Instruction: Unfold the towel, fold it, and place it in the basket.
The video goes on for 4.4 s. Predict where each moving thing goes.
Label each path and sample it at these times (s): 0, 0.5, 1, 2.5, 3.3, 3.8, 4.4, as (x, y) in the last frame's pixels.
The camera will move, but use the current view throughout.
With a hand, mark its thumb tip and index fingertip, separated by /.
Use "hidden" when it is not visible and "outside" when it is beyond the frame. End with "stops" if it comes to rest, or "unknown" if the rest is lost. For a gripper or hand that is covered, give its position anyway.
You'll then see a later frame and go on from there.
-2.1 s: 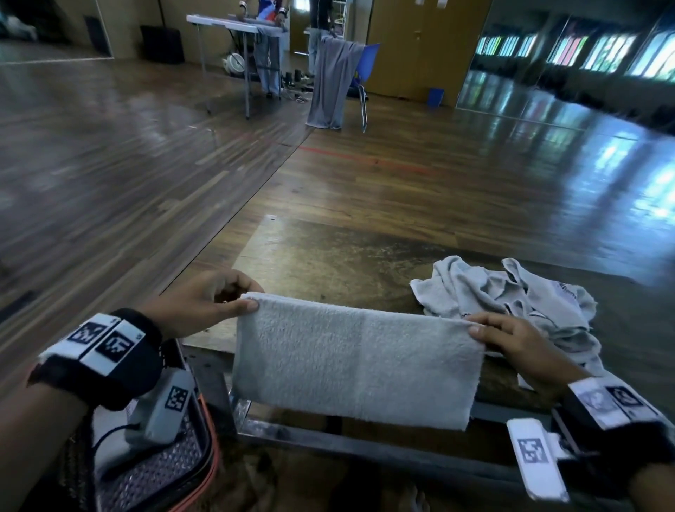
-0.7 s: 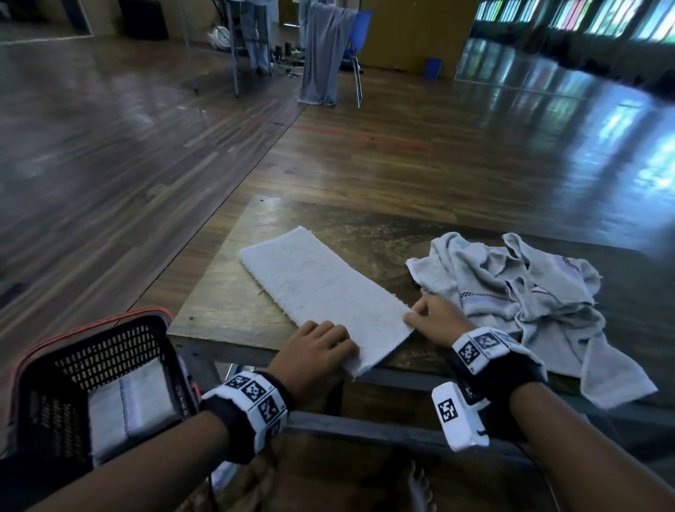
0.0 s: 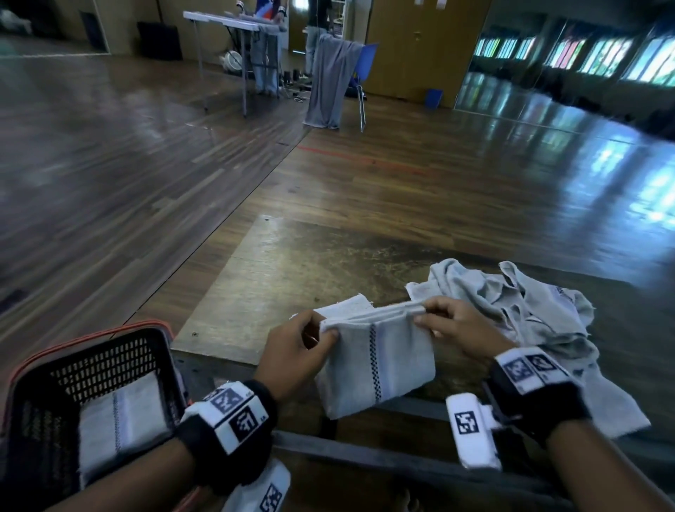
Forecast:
white towel with checkered stripe: (374, 354) (342, 343) (340, 346) (340, 342) (316, 419) outside (75, 479)
left hand: (335, 332)/(329, 340) (307, 315)/(303, 313) (296, 305)/(294, 304) (329, 327)/(314, 299) (275, 391)/(273, 385) outside (34, 490)/(53, 472)
right hand: (413, 320)/(410, 314) (368, 296)/(370, 304) (369, 303)/(378, 310) (351, 324)/(364, 299) (359, 384)/(362, 365) outside (133, 437)/(135, 442)

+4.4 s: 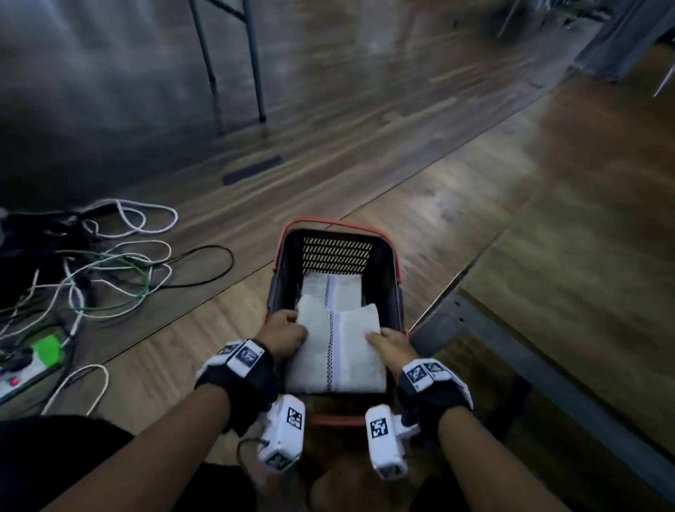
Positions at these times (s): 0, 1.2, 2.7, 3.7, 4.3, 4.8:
white towel with checkered stripe: (335, 348) (331, 286) outside hidden hidden hidden
left hand: (301, 333)/(311, 327) (317, 284)/(312, 268) unknown
right hand: (365, 335)/(361, 338) (345, 288)/(353, 267) unknown

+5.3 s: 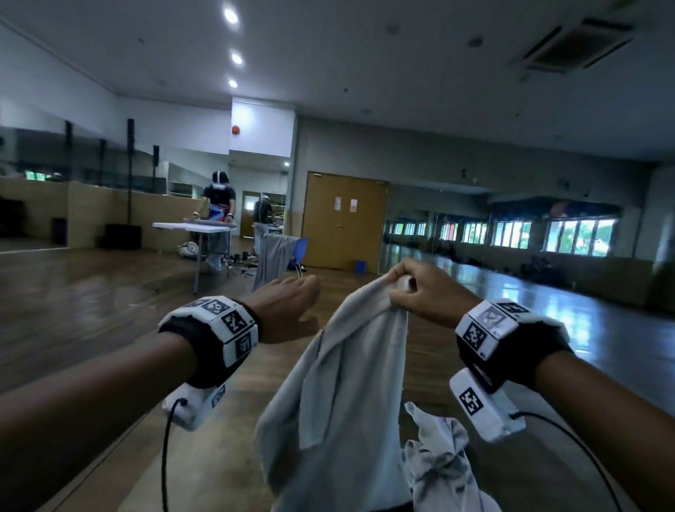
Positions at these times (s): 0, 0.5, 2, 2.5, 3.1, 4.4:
white towel with checkered stripe: (343, 401) (359, 407) (320, 328) (288, 379) (284, 487) (283, 475)
left hand: (322, 320)/(312, 302) (361, 330)/(350, 329) (244, 208)/(243, 212) (234, 274)/(233, 277) outside outside
right hand: (390, 290)/(385, 282) (369, 270)/(378, 279) (426, 229)/(424, 228) (378, 283)/(376, 283) outside outside

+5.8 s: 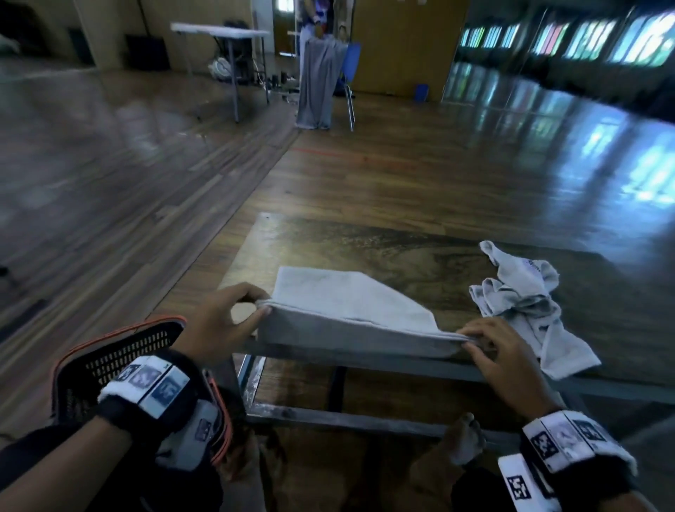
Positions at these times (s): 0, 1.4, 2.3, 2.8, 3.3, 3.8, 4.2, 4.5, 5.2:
white towel with checkered stripe: (353, 314) (362, 318) (364, 316) (362, 317) (367, 317) (363, 320) (362, 316) (365, 315) (362, 302)
left hand: (268, 310)/(269, 304) (292, 310)/(294, 306) (326, 339)/(328, 327) (328, 338)/(329, 325) (326, 338)/(329, 325) (294, 269)/(283, 275) (295, 269)/(287, 266) (287, 287)/(288, 278) (288, 303)/(290, 304)
right hand: (467, 347)/(460, 334) (445, 318)/(440, 311) (450, 323)/(460, 328) (441, 340)/(444, 344) (460, 333)/(462, 341) (422, 290)/(435, 319) (429, 291)/(430, 292) (442, 304)/(437, 285) (435, 329)/(434, 323)

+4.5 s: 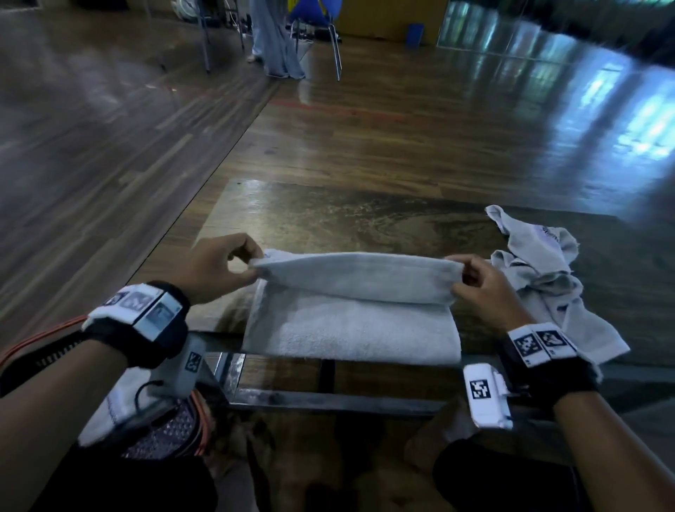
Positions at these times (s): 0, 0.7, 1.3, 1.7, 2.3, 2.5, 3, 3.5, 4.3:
white towel with checkered stripe: (355, 304) (352, 287) (357, 280) (355, 279) (352, 284) (352, 285) (352, 313) (345, 321) (348, 311)
left hand: (258, 273)/(258, 263) (261, 292)/(264, 292) (262, 296)/(269, 290) (258, 301)/(264, 296) (259, 303)/(269, 299) (261, 314)/(269, 298) (249, 327)/(249, 317) (237, 269)/(244, 273) (312, 297)/(303, 265)
right hand: (448, 286)/(442, 264) (438, 315)/(437, 308) (455, 325)/(449, 311) (450, 326)/(444, 313) (451, 329)/(446, 318) (445, 337)/(445, 317) (464, 341)/(461, 330) (455, 285)/(447, 287) (385, 307)/(391, 281)

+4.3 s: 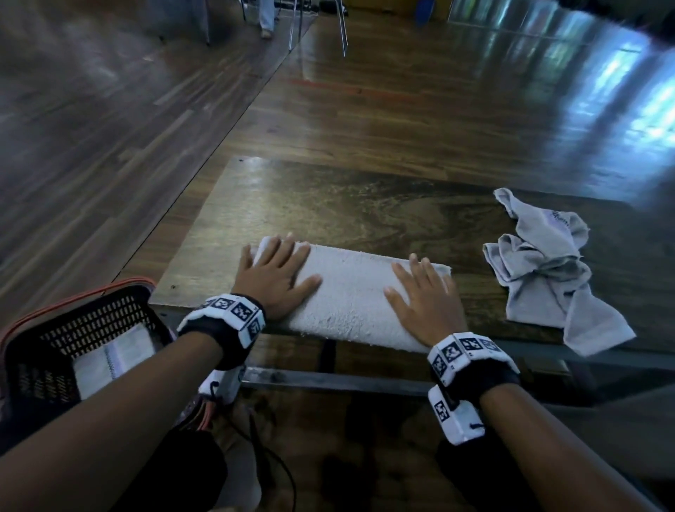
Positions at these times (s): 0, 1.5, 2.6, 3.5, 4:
white towel with checkered stripe: (351, 292) (322, 256) (327, 255) (380, 284) (381, 294)
left hand: (316, 277)/(307, 245) (343, 347)/(341, 333) (351, 337)/(351, 331) (392, 326)/(392, 312) (337, 261)/(331, 270)
right hand: (389, 289)/(395, 263) (405, 284)/(410, 290) (412, 275)/(420, 282) (490, 300)/(475, 278) (416, 243)/(410, 242)

